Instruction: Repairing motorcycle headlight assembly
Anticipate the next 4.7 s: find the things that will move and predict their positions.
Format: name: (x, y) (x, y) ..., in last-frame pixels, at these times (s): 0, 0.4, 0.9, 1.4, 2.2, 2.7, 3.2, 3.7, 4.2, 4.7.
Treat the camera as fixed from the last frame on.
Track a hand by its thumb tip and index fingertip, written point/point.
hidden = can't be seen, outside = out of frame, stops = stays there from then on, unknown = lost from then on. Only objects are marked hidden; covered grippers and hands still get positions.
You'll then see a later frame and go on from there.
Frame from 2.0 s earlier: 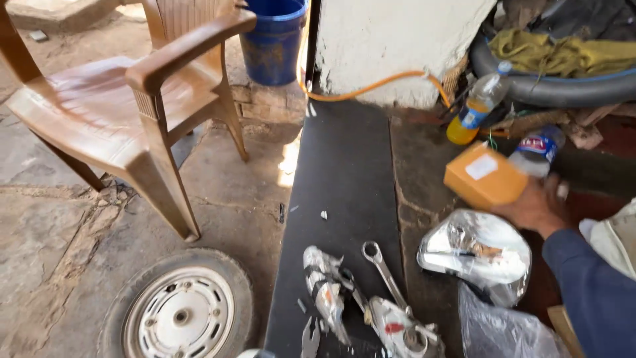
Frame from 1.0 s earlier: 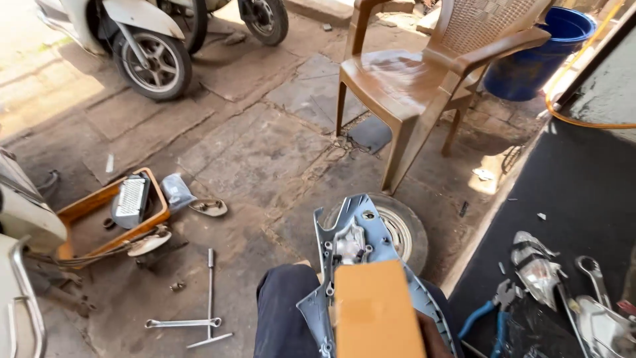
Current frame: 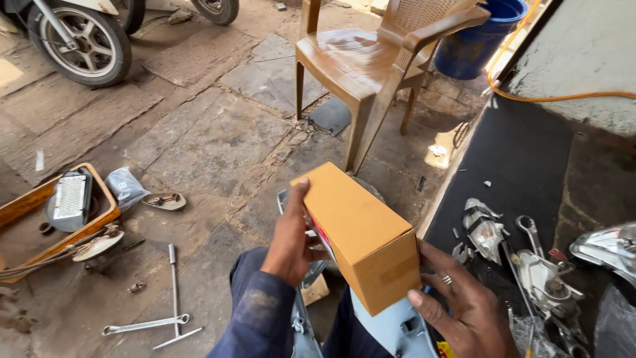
brown cardboard box: (358, 237) (345, 248) (370, 244) (370, 282) (394, 287) (397, 285) (405, 286) (406, 290) (405, 291) (406, 299)
yellow-handled screwdriver: (530, 343) (530, 343) (530, 343) (530, 343) outside outside (587, 335) (523, 289) (514, 271) (530, 294)
green-handled screwdriver: hidden hidden hidden hidden hidden outside (484, 354) stops
left hand: (299, 181)/(323, 199) (302, 197)/(331, 202) (304, 226)/(316, 224) (347, 333)/(375, 217) (390, 337)/(399, 267) (395, 336)/(403, 264) (399, 338)/(404, 266) (396, 341)/(404, 269) (394, 338)/(404, 272) (402, 339)/(406, 270)
right hand: (416, 288)/(418, 244) (402, 273)/(400, 255) (404, 281)/(432, 231) (386, 349)/(384, 242) outside outside outside/(632, 339) (502, 284)/(516, 273) (443, 275)/(457, 268) (432, 289)/(444, 285)

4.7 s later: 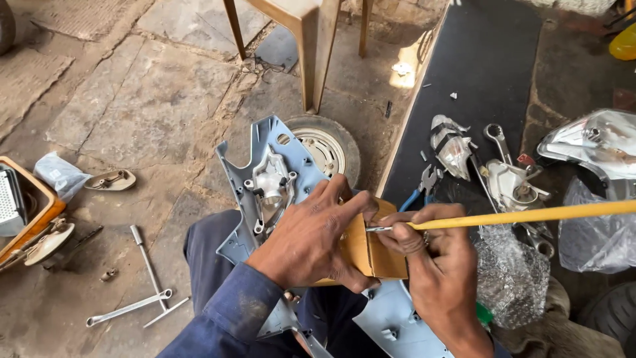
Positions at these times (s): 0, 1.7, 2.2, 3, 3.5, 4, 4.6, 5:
brown cardboard box: (370, 244) (364, 230) (365, 237) (396, 245) (384, 227) (390, 211) (390, 223) (371, 251)
yellow-handled screwdriver: (507, 217) (495, 256) (494, 267) stops
bubble wrap sleeve: hidden hidden hidden (383, 249) (373, 231) (359, 224) (365, 234) (402, 236)
left hand: (370, 287)/(366, 212) (368, 273)/(362, 199) (366, 280)/(358, 207) (368, 305)/(370, 237) (341, 295)/(368, 202) (349, 294)/(341, 176) (362, 304)/(344, 181) (379, 298)/(404, 225)
right hand: (397, 228)/(410, 220) (485, 307)/(490, 294) (372, 275)/(390, 186) (458, 253)/(445, 228) (414, 282)/(406, 256) (409, 286)/(413, 270) (393, 299)/(401, 295) (390, 284)/(407, 266)

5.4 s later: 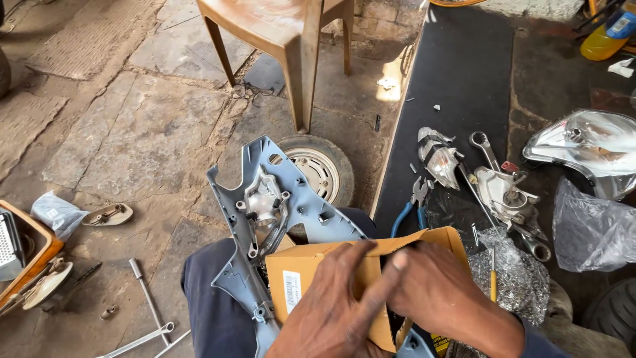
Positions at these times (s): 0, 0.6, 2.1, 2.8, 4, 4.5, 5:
brown cardboard box: (358, 283) (339, 232) hidden hidden hidden hidden hidden
chrome indicator lamp: hidden (470, 252) (309, 265) (283, 270) (458, 188) (387, 248) (320, 284)
bubble wrap sleeve: (431, 253) (476, 252) (308, 260) (284, 275) (384, 286) hidden hidden
left hand: (399, 328)/(410, 266) (349, 278)/(368, 176) (233, 254)/(267, 224) (203, 244)/(257, 228) (351, 268)/(348, 235) (346, 242)/(361, 222) (251, 252)/(270, 249)
right hand: (391, 289)/(407, 288) (552, 257)/(550, 237) (438, 207)/(435, 160) (444, 301)/(439, 283) (522, 202)/(507, 200) unknown

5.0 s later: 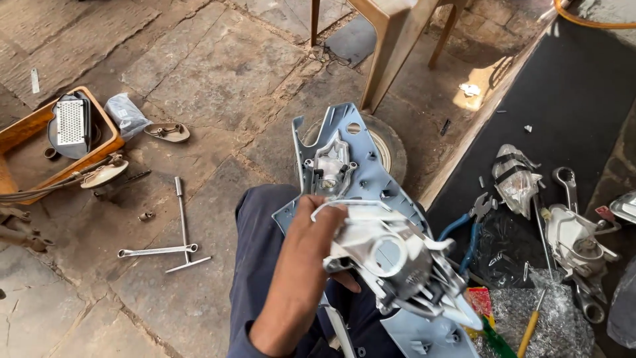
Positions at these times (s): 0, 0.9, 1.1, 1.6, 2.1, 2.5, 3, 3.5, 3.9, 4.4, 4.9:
blue-grey plastic headlight cowl: (368, 194) (368, 194) (362, 240) (384, 191) (394, 185) (415, 174) (426, 186) (380, 181) (338, 171) (318, 194) (317, 192)
chrome indicator lamp: (388, 259) (386, 327) (378, 332) (369, 308) (359, 280) (354, 258) (359, 266) (388, 279) (403, 255) (398, 228) (392, 231)
right hand: (563, 323)/(549, 230) outside/(420, 313) (401, 357)/(411, 316) (373, 345)/(384, 289) (363, 320)/(376, 279) (362, 309)/(376, 265) (366, 309)/(376, 255) (460, 294)/(458, 285) (454, 262)/(446, 251) (435, 221)/(420, 202) (436, 229)/(434, 205)

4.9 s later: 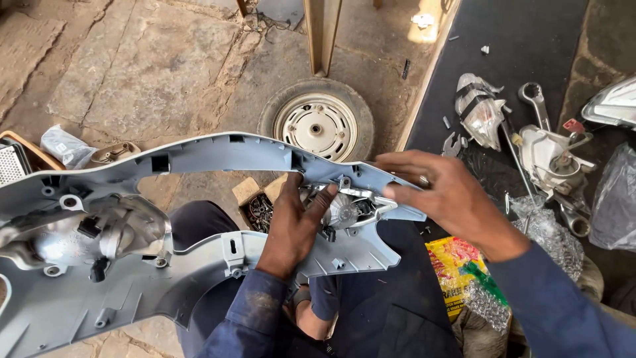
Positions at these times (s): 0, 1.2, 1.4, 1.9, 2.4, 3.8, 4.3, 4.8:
blue-grey plastic headlight cowl: (214, 214) (212, 209) (216, 218) (221, 221) (217, 217) (228, 205) (220, 207) (226, 206)
left hand: (335, 188)/(320, 179) (303, 193)/(301, 189) (300, 195)/(301, 184) (317, 199)/(307, 177) (348, 214)/(310, 182) (312, 197)/(302, 194) (335, 211)/(307, 192) (330, 212)/(301, 184)
right hand: (385, 197)/(380, 168) (386, 206)/(390, 194) (389, 207)/(395, 193) (376, 214)/(385, 200) (377, 206)/(386, 199) (389, 200)/(391, 205) (387, 193)/(387, 194) (381, 205)/(386, 198)

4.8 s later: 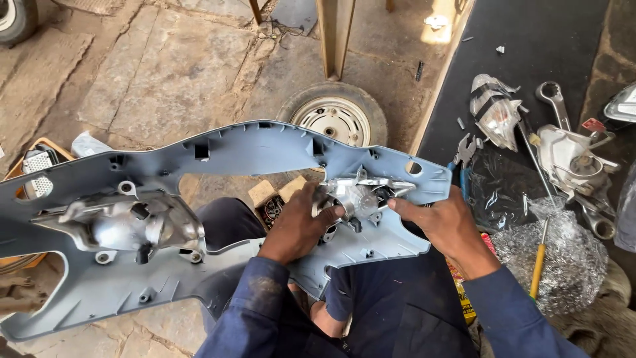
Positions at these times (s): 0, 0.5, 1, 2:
blue-grey plastic headlight cowl: (238, 204) (233, 203) (227, 217) (239, 233)
chrome indicator lamp: (360, 199) (353, 202) (351, 204) (362, 182)
left hand: (342, 209)/(312, 183) (338, 214)/(314, 176) (337, 214)/(316, 176) (352, 175)/(342, 172)
right hand: (392, 202)/(397, 195) (399, 185)/(397, 180) (396, 205)/(394, 188) (354, 207)/(386, 173)

